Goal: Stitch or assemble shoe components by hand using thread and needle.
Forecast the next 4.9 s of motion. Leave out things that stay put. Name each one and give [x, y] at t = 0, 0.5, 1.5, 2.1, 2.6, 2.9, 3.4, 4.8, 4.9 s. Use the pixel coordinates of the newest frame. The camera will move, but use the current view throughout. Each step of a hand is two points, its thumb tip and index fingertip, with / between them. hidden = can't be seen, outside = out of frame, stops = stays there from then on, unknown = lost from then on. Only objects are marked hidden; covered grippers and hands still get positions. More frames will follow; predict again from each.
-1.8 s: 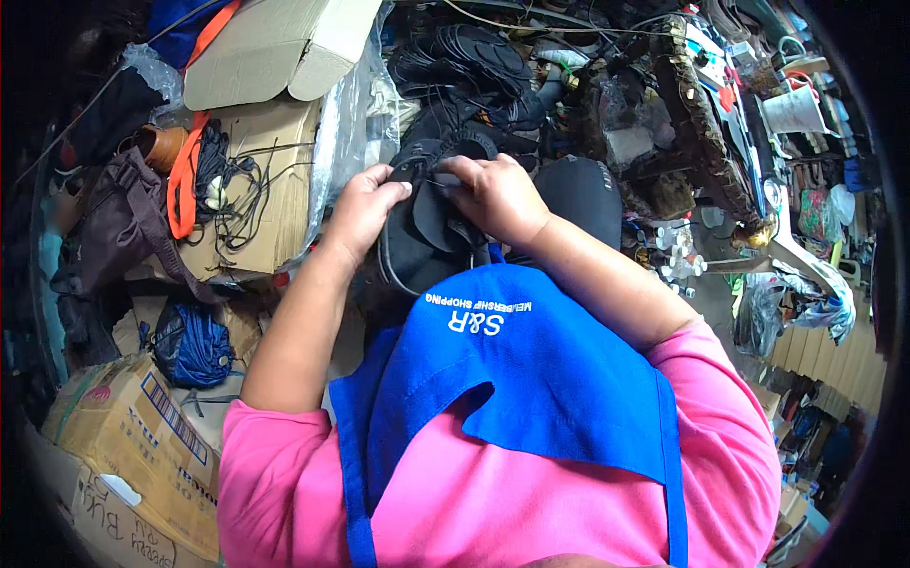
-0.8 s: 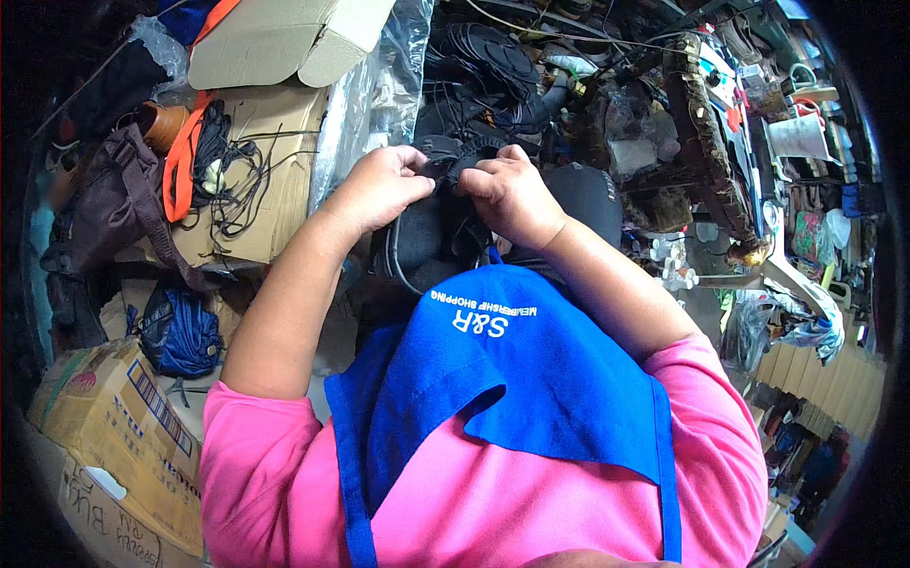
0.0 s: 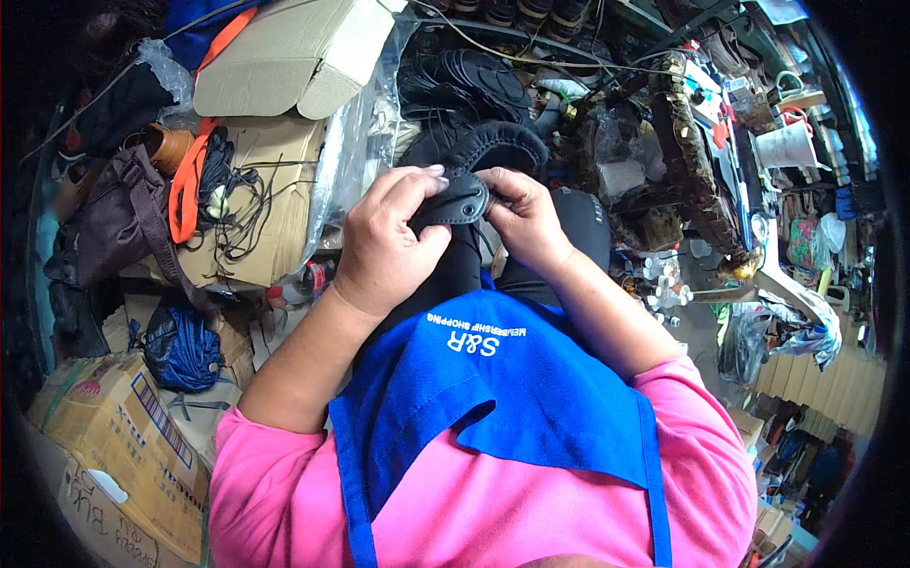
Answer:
black leather shoe upper: [466, 177] [466, 176] [477, 175] [424, 204] [406, 205] [402, 204] [380, 205] [397, 199] [389, 188]
thin black shoelace: [483, 239] [479, 244] [490, 237] [470, 201] [461, 211] [443, 212] [495, 217] [453, 161] [441, 184]
left hand: [430, 217]/[439, 185] [431, 227]/[446, 199] [448, 222]/[462, 194] [420, 196]/[450, 188] [435, 203]/[415, 153] [429, 200]/[414, 182] [416, 208]/[410, 196] [403, 148]/[385, 175] [407, 133]/[385, 159]
right hand: [473, 200]/[468, 185] [497, 200]/[479, 182] [487, 194]/[489, 182] [484, 209]/[480, 194] [481, 219]/[474, 214] [465, 221]/[461, 215] [569, 217]/[568, 216] [527, 125]/[485, 148] [496, 170]/[483, 200]

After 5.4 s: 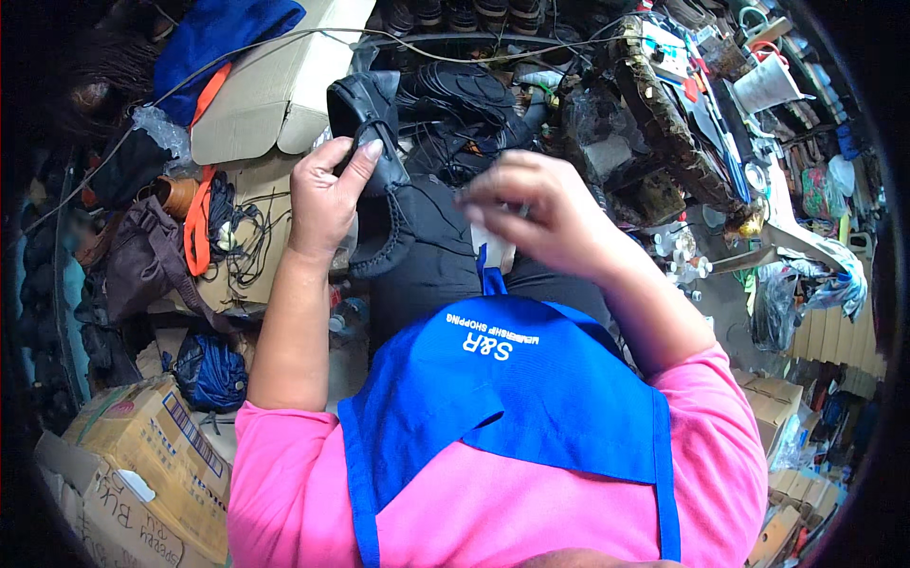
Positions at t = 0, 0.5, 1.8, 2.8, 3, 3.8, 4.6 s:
black leather shoe upper: [371, 173] [384, 216] [391, 211] [407, 210] stops
thin black shoelace: [419, 199] [445, 190] [423, 239] [468, 220] [463, 216] stops
left hand: [377, 146]/[365, 174] [401, 214]/[394, 189] [402, 223]/[397, 205] [417, 210]/[431, 193] stops
right hand: [476, 237]/[471, 215] [507, 118]/[505, 110] [455, 210]/[444, 202] [455, 211]/[440, 210] [451, 211]/[439, 210] [452, 218]/[442, 214] [458, 215]/[447, 211]

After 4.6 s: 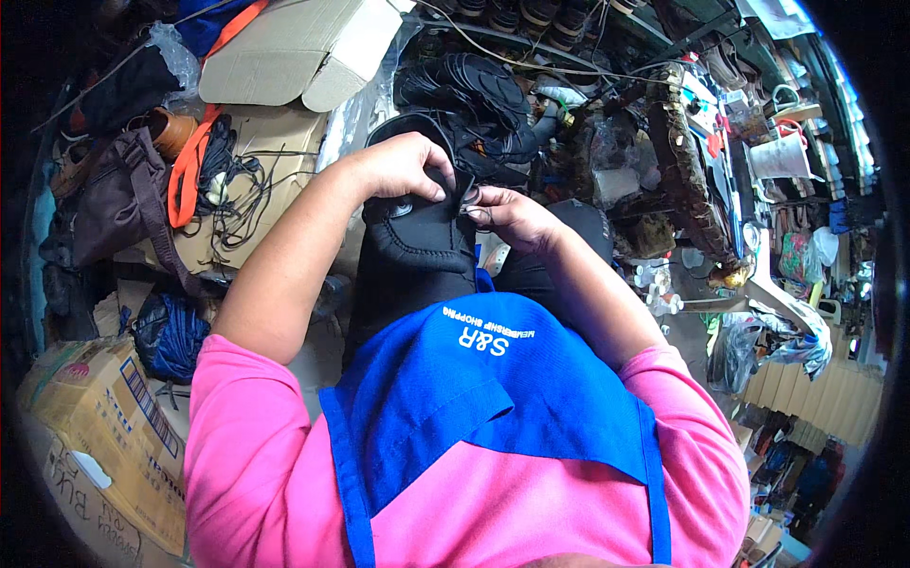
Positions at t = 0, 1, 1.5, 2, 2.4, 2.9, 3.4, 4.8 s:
black leather shoe upper: [421, 202] [442, 207] [452, 208] [451, 207] [444, 207] [442, 206] [430, 190] [373, 209]
thin black shoelace: [475, 214] [493, 223] [504, 227] [503, 225] [499, 227] [495, 227] [460, 222] [306, 229]
left hand: [436, 202]/[447, 188] [455, 207]/[469, 195] [465, 210]/[482, 200] [465, 207]/[482, 197] [460, 208]/[476, 197] [461, 207]/[471, 194] [430, 213]/[433, 196] [188, 190]/[192, 185]
right hand: [470, 214]/[459, 207] [482, 221]/[472, 214] [498, 227]/[487, 222] [494, 226]/[484, 221] [492, 226]/[478, 216] [496, 223]/[495, 221] [460, 228]/[473, 177] [408, 238]/[387, 169]

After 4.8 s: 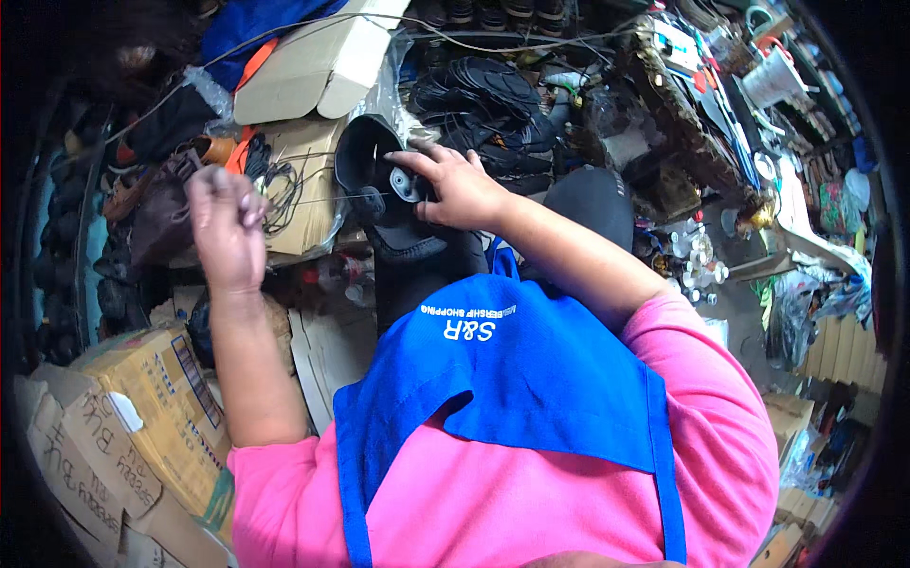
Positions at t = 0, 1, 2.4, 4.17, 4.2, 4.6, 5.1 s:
thin black shoelace: [324, 199] [411, 181] [395, 204] [407, 213] [407, 212] [441, 203] [409, 205]
left hand: [231, 174]/[234, 171] [397, 190]/[403, 183] [383, 201]/[389, 194] [393, 194]/[395, 190] [394, 193]/[396, 189] [393, 200]/[386, 197] [394, 210]/[390, 195]
right hand: [423, 212]/[395, 156] [437, 167]/[419, 143] [417, 201]/[418, 178] [424, 191]/[413, 178] [419, 188]/[411, 178] [525, 83]/[522, 93] [430, 191]/[422, 182]

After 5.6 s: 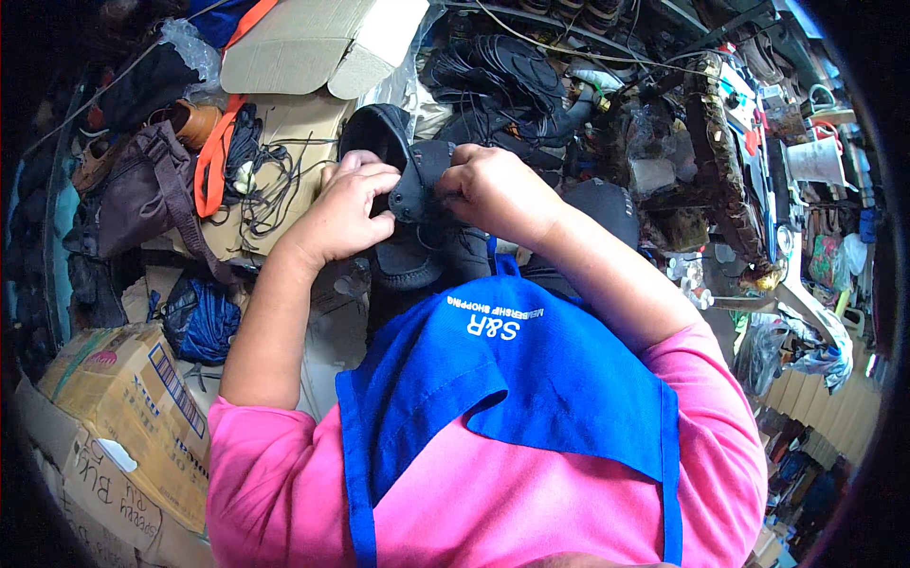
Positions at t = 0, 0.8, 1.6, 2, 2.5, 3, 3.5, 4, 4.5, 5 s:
black leather shoe upper: [398, 199] [420, 188] [424, 190] [428, 192] [437, 192] [432, 188] [422, 192] [416, 192] [399, 199] [401, 201]
thin black shoelace: [427, 213] [469, 190] [474, 196] [480, 199] [485, 202] [468, 201] [419, 221] [394, 225] [435, 206] [453, 199]
left hand: [396, 223]/[397, 186] [435, 193]/[441, 184] [438, 198]/[451, 187] [446, 192]/[454, 180] [454, 191]/[461, 178] [438, 193]/[439, 168] [380, 234]/[380, 223] [286, 145]/[303, 157] [427, 211]/[388, 170] [426, 180]/[407, 191]
right hand: [454, 204]/[443, 195] [474, 194]/[461, 194] [478, 203]/[466, 199] [483, 203]/[469, 196] [485, 204]/[481, 196] [472, 206]/[472, 193] [450, 224]/[437, 162] [440, 220]/[427, 154] [483, 205]/[487, 182] [494, 203]/[501, 191]

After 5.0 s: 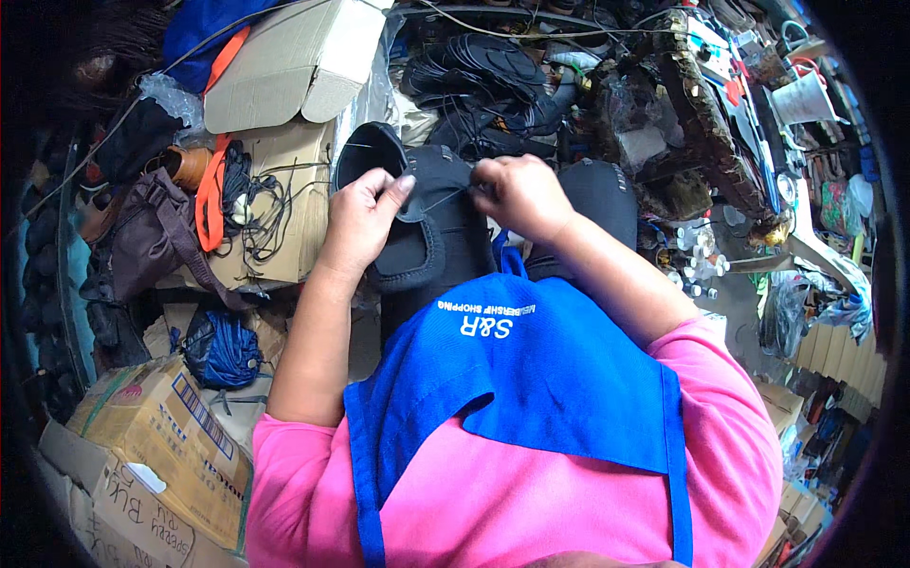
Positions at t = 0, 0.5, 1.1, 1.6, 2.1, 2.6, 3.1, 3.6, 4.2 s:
thin black shoelace: [441, 200] [437, 216] [474, 160] [438, 182] [434, 195] [434, 192] [434, 192] [435, 190] [428, 195]
left hand: [409, 186]/[394, 199] [405, 187]/[396, 189] [414, 185]/[405, 187] [405, 190]/[395, 192] [401, 197]/[389, 195] [403, 197]/[400, 190] [400, 197]/[399, 191] [400, 198]/[397, 193] [390, 199]/[393, 193]
right hand: [482, 198]/[487, 185] [472, 231]/[465, 212] [547, 89]/[531, 85] [477, 173]/[467, 154] [466, 200]/[451, 189] [464, 198]/[452, 186] [461, 197]/[450, 186] [462, 197]/[453, 186] [455, 203]/[440, 192]

